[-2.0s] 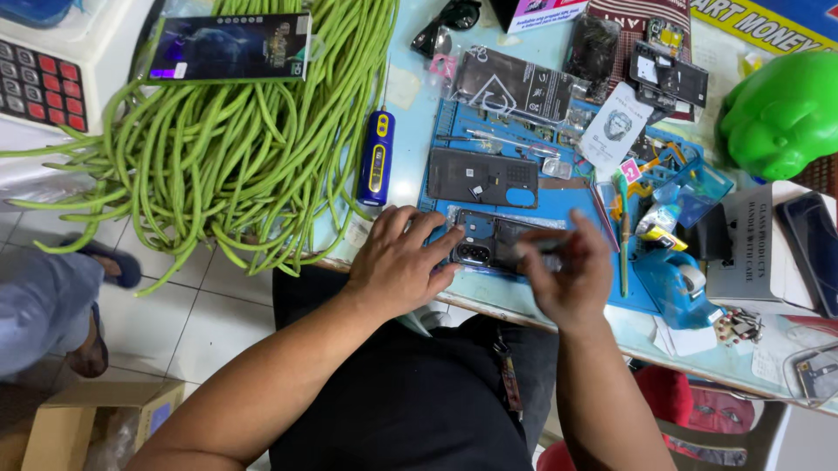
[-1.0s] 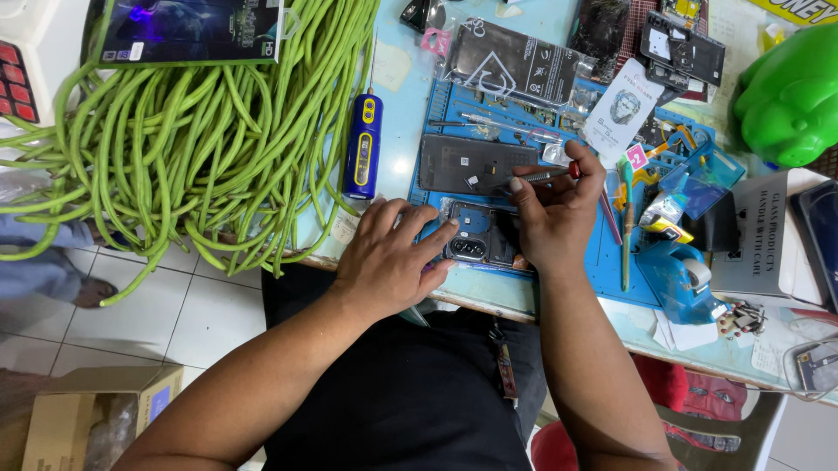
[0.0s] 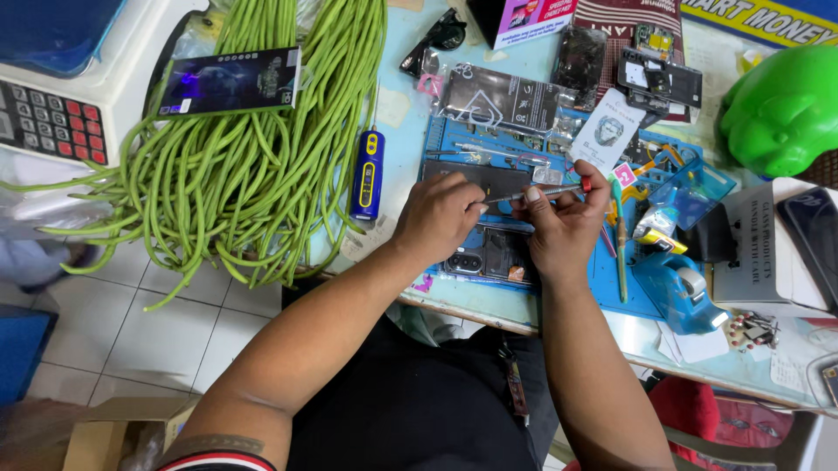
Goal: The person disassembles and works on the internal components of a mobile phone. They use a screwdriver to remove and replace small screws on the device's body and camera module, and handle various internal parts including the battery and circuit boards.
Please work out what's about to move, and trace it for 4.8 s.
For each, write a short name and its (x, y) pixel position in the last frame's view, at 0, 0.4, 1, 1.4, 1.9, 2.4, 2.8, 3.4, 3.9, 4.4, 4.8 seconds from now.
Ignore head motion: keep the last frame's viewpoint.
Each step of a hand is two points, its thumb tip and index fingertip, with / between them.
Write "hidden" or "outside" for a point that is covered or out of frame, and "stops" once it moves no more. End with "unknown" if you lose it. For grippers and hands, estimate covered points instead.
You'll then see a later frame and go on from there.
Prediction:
silver precision screwdriver with red cap: (543, 194) (536, 195) (538, 195) (538, 197) (533, 203) (530, 206) (531, 205) (536, 207) (513, 248) (493, 255) (459, 253)
left hand: (483, 210)/(478, 202) (483, 214)/(478, 205) (483, 212)/(477, 209) (482, 212)/(476, 209) (480, 212)/(475, 209) (478, 212)/(472, 209) (477, 212)/(472, 210) (479, 219)/(476, 204) (435, 282)/(427, 277) (439, 292)/(431, 280) (438, 296)/(432, 277)
right hand: (532, 192)/(575, 167) (529, 193)/(573, 168) (527, 195)/(572, 169) (528, 195)/(573, 168) (516, 207)/(563, 177) (513, 209)/(560, 180) (515, 209)/(563, 181) (516, 210)/(566, 182) (496, 255)/(535, 223) (480, 263)/(513, 228) (460, 265)/(447, 244)

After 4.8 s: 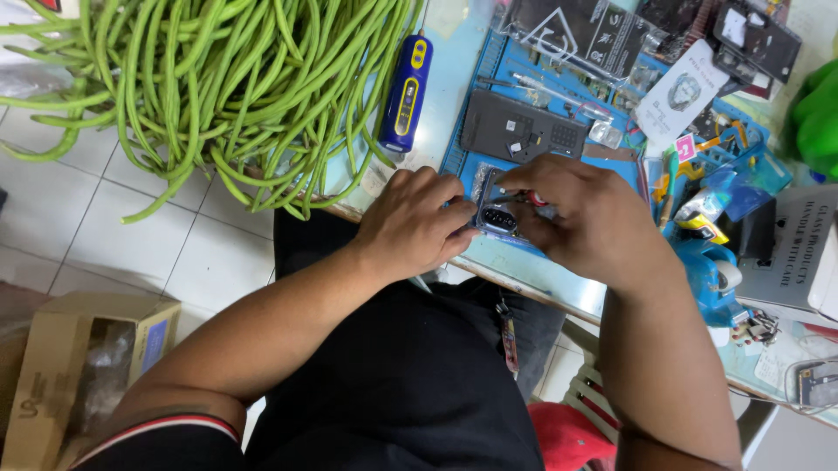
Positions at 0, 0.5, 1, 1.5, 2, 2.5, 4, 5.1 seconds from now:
silver precision screwdriver with red cap: (520, 198) hidden hidden hidden (555, 195) (618, 150) (556, 189) (550, 190)
left hand: (472, 241)/(470, 218) (465, 243)/(462, 219) (466, 245)/(463, 219) (466, 243)/(462, 220) (469, 236)/(462, 217) (477, 233)/(474, 207) (472, 225)/(467, 196) (473, 225)/(464, 198)
right hand: (515, 211)/(509, 183) (501, 210)/(495, 179) (486, 216)/(487, 184) (487, 218)/(480, 177) (534, 194)/(601, 150) (591, 149)/(663, 123) (538, 193)/(596, 160) (530, 197)/(587, 161)

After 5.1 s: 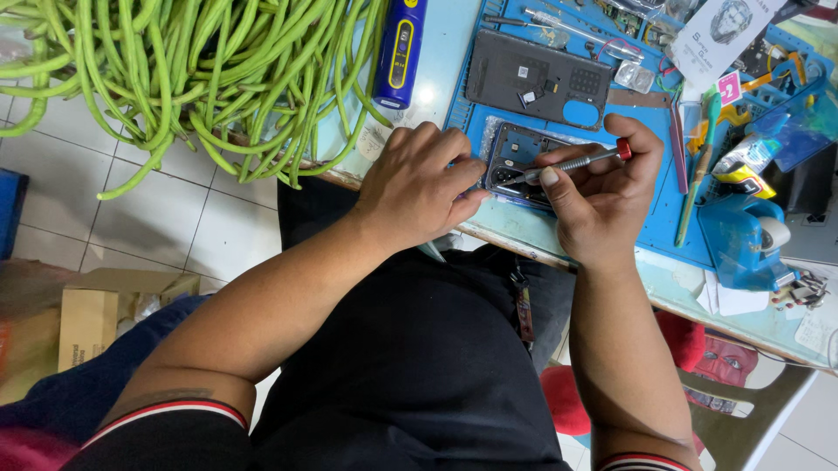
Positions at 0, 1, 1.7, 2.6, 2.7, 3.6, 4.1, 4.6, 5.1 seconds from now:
silver precision screwdriver with red cap: (568, 164) (557, 180) hidden hidden hidden (674, 143) (638, 113) (649, 110) (691, 220)
left hand: (485, 202)/(476, 173) (482, 202)/(472, 175) (479, 203)/(476, 170) (475, 202)/(468, 170) (474, 203)/(470, 172) (475, 204)/(494, 165) (478, 204)/(495, 163) (477, 200)/(493, 160) (480, 191)/(495, 145)
right hand: (546, 171)/(609, 131) (533, 187)/(595, 145) (512, 189)/(514, 172) (499, 190)/(493, 146) (495, 190)/(494, 143) (625, 140)/(696, 125) (620, 110)/(674, 102) (633, 109)/(692, 101) (678, 212)/(739, 219)

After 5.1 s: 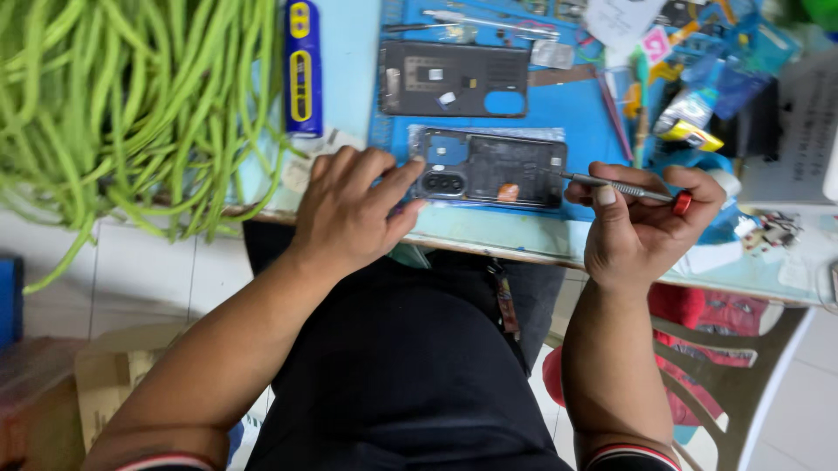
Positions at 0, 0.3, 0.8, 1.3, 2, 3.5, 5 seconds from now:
silver precision screwdriver with red cap: (623, 188) (641, 191) (647, 182) (642, 181) (643, 189) (600, 195) (670, 187)
left hand: (418, 208)/(418, 163) (421, 206)/(424, 161) (421, 207)/(426, 160) (418, 204)/(424, 157) (526, 173)/(532, 165) (498, 165)/(492, 161) (557, 136)/(551, 144)
right hand: (610, 184)/(667, 178) (640, 188)/(694, 188) (639, 178)/(692, 178) (634, 179)/(688, 178) (636, 187)/(686, 192) (585, 202)/(657, 180) (639, 184)/(752, 171)

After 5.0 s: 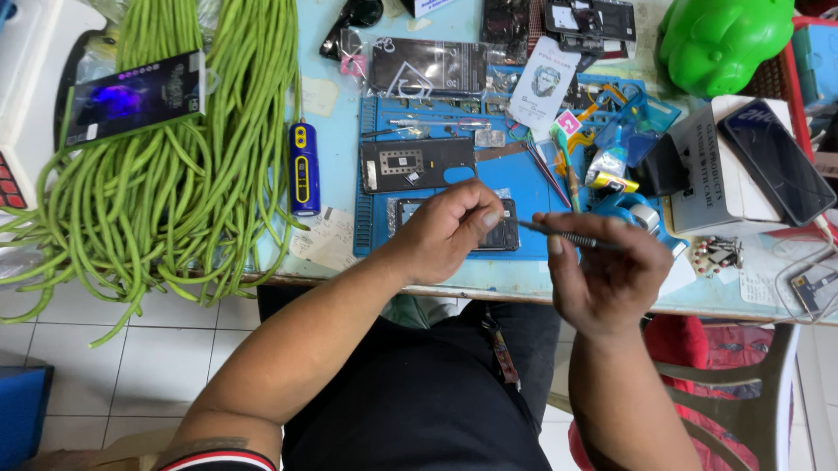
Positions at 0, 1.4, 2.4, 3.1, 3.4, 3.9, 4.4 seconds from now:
silver precision screwdriver with red cap: (574, 238) (535, 191) (517, 198) (511, 202) (512, 197) (561, 171) (634, 227)
left hand: (497, 212)/(497, 218) (477, 203)/(498, 193) (546, 276)/(541, 278) (547, 261)/(550, 254) (544, 269)/(537, 271) (536, 273)/(531, 270) (507, 257)/(525, 249)
right hand: (558, 239)/(614, 221) (540, 195)/(532, 173) (518, 192)/(503, 163) (518, 193)/(497, 164) (514, 188)/(494, 157) (559, 176)/(581, 146) (633, 223)/(675, 208)

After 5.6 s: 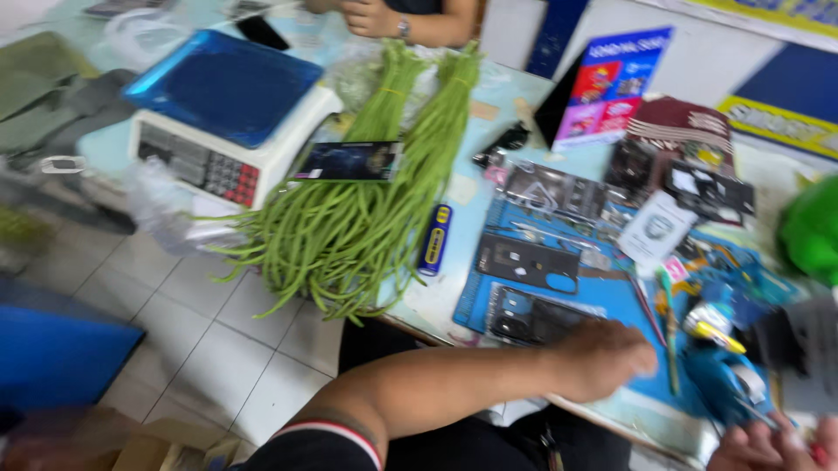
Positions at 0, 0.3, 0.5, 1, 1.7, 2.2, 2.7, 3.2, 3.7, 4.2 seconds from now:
silver precision screwdriver with red cap: (787, 409) (773, 411) (748, 385) (715, 363) (702, 359) (769, 336) (712, 323) (707, 321) (701, 335) (697, 328)
left hand: (634, 366)/(641, 365) (637, 308)/(639, 327) (640, 302)/(639, 323) (639, 288)/(641, 309) (633, 289)/(639, 305) (684, 311)/(680, 310) (633, 321)/(663, 328) (636, 317)/(667, 316) (552, 307)/(559, 293) (554, 323)/(561, 299)
right hand: (777, 417)/(810, 414) (772, 414)/outside (741, 384)/outside (703, 367)/(789, 386) (687, 357)/(756, 377) (760, 337)/(828, 341) (700, 329)/(721, 303) (706, 332)/(709, 304) (710, 330)/(707, 304) (702, 323)/(708, 298)

